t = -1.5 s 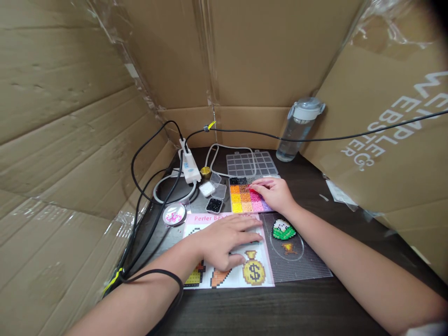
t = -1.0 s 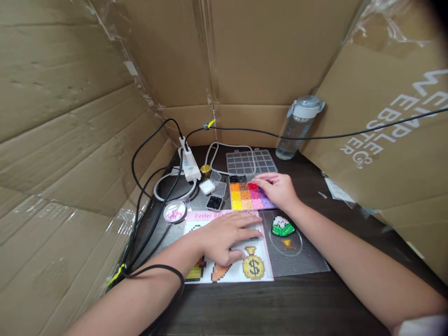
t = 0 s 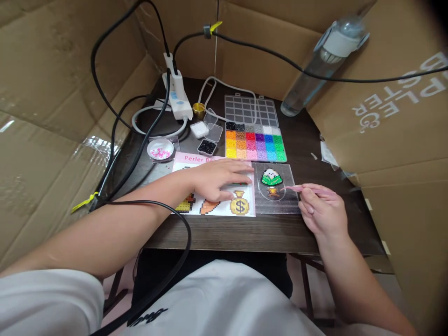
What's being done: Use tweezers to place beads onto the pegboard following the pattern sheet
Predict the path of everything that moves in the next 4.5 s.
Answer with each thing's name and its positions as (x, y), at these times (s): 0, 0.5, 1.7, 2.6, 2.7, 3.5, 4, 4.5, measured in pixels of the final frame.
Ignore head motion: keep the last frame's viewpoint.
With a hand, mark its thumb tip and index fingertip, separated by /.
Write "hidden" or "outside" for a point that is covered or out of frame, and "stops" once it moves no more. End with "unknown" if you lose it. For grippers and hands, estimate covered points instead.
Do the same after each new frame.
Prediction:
pink tweezers: (308, 189) (302, 192) (298, 194) (298, 194) (298, 195) (306, 184) (311, 106) (261, 124)
right hand: (300, 188)/(299, 189) (293, 191)/(290, 191) (285, 193)/(282, 193) (285, 193)/(282, 194) (288, 192)/(284, 193) (304, 182)/(297, 183) (306, 100)/(302, 105) (254, 123)/(250, 126)

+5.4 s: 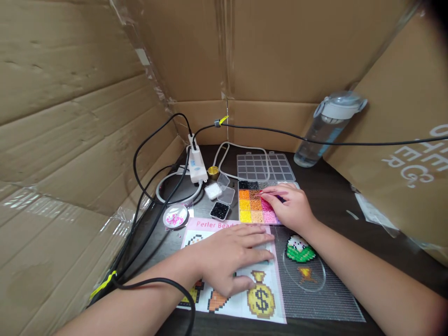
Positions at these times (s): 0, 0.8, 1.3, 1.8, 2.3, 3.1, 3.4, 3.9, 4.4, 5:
pink tweezers: (270, 192) (271, 192) (288, 186) (355, 245) (346, 262) (343, 264) (342, 264) (340, 266) (340, 266) (335, 268)
left hand: (255, 292)/(276, 262) (252, 292)/(274, 260) (254, 290)/(276, 260) (254, 281)/(276, 256) (258, 280)/(278, 257) (260, 284)/(280, 261) (260, 285)/(281, 261) (258, 284)/(281, 262) stops
right hand: (263, 192)/(260, 196) (264, 192)/(261, 196) (276, 183)/(276, 187) (332, 242)/(329, 244) (328, 266)/(323, 263) (324, 265)/(321, 265) (325, 266)/(323, 266) (323, 270)/(320, 270) (322, 272)/(319, 270) (321, 274)/(316, 275)

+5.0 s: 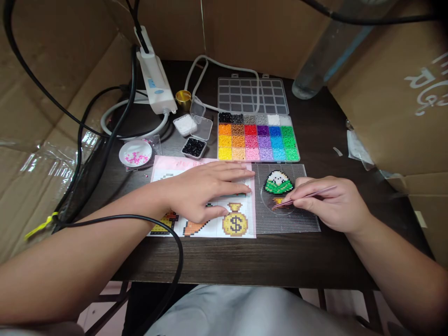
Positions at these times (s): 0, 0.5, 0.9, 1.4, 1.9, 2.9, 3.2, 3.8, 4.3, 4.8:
pink tweezers: (305, 196) (306, 196) (306, 196) (305, 195) (307, 195) (332, 156) (308, 118) (253, 122) stops
left hand: (228, 214)/(252, 195) (229, 214)/(252, 193) (228, 214)/(251, 195) (225, 213)/(251, 194) (223, 213)/(251, 196) (216, 219)/(247, 194) stops
right hand: (290, 202)/(286, 203) (290, 203)/(287, 202) (291, 202)/(286, 201) (292, 201)/(287, 200) (291, 200)/(286, 199) (316, 158)/(306, 158) (294, 119)/(285, 128) (241, 121)/(239, 127) (240, 123)/(237, 129) (237, 121)/(237, 128)

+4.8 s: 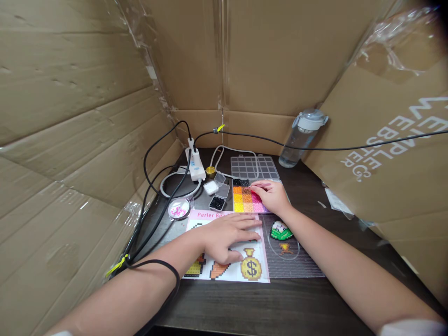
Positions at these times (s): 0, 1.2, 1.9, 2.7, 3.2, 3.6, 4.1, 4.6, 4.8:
pink tweezers: (258, 186) (324, 247) (315, 250) (310, 251) stops
left hand: (240, 262)/(261, 241) (247, 260)/(265, 240) stops
right hand: (250, 186)/(249, 189) (312, 247)/(313, 246) (303, 249)/(301, 250) (298, 251)/(296, 253) stops

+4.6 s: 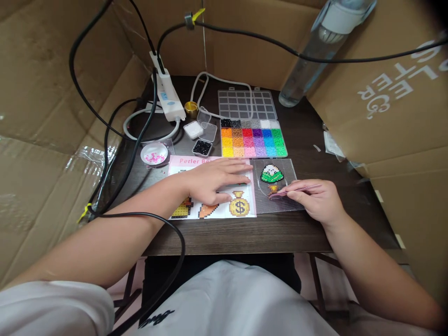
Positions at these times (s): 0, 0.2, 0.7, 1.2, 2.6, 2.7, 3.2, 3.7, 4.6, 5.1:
pink tweezers: (295, 190) (295, 189) (295, 189) (296, 189) (255, 130) (254, 130) (251, 126) stops
right hand: (283, 192)/(280, 193) (283, 192)/(280, 192) (282, 191)/(279, 192) (282, 190)/(279, 192) (243, 129)/(244, 135) (242, 129)/(243, 134) (238, 122)/(239, 128) (238, 124)/(238, 131) stops

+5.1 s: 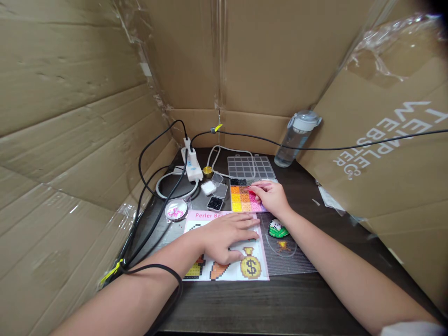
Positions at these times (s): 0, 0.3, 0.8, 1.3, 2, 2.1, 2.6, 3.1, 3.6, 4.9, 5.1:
pink tweezers: (257, 187) (257, 187) (257, 188) (257, 188) (269, 183) (276, 180) (319, 231) (317, 242) (310, 246) (309, 250) (309, 250)
right hand: (248, 185)/(249, 190) (249, 186)/(249, 190) (248, 186)/(248, 190) (250, 186)/(249, 190) (257, 181)/(258, 186) (267, 178)/(268, 183) (308, 229)/(307, 230) (306, 239)/(303, 239) (301, 245)/(297, 245) (297, 248)/(293, 248) (298, 247)/(294, 249)

